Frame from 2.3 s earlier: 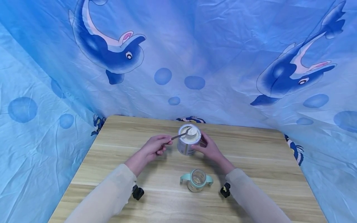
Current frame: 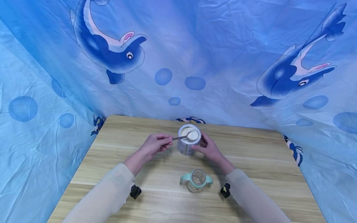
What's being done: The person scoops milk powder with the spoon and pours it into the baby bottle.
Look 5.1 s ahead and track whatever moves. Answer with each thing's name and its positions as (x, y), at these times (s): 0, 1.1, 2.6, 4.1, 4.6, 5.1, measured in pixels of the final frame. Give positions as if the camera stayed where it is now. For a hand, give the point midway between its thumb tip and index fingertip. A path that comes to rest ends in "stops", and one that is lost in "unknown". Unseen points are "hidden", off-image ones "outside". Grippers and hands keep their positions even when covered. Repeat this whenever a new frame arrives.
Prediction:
brown long-handled spoon: (184, 137) (182, 136) (183, 143) (188, 169) stops
left hand: (169, 139) (168, 139) (164, 144) (170, 165) (173, 165) (174, 165)
right hand: (192, 139) (191, 139) (203, 158) (197, 180) stops

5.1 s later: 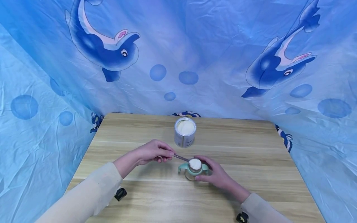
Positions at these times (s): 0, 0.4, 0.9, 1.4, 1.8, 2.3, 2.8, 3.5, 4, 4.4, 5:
left hand: (171, 156) (171, 155) (172, 154) (174, 152) (175, 151) (176, 154) (177, 152) (181, 153) stops

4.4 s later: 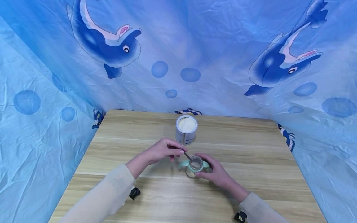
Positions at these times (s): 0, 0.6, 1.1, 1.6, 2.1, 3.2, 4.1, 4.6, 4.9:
left hand: (182, 153) (181, 153) (181, 154) (180, 154) (179, 155) (179, 154) (179, 151) (179, 147) (178, 145)

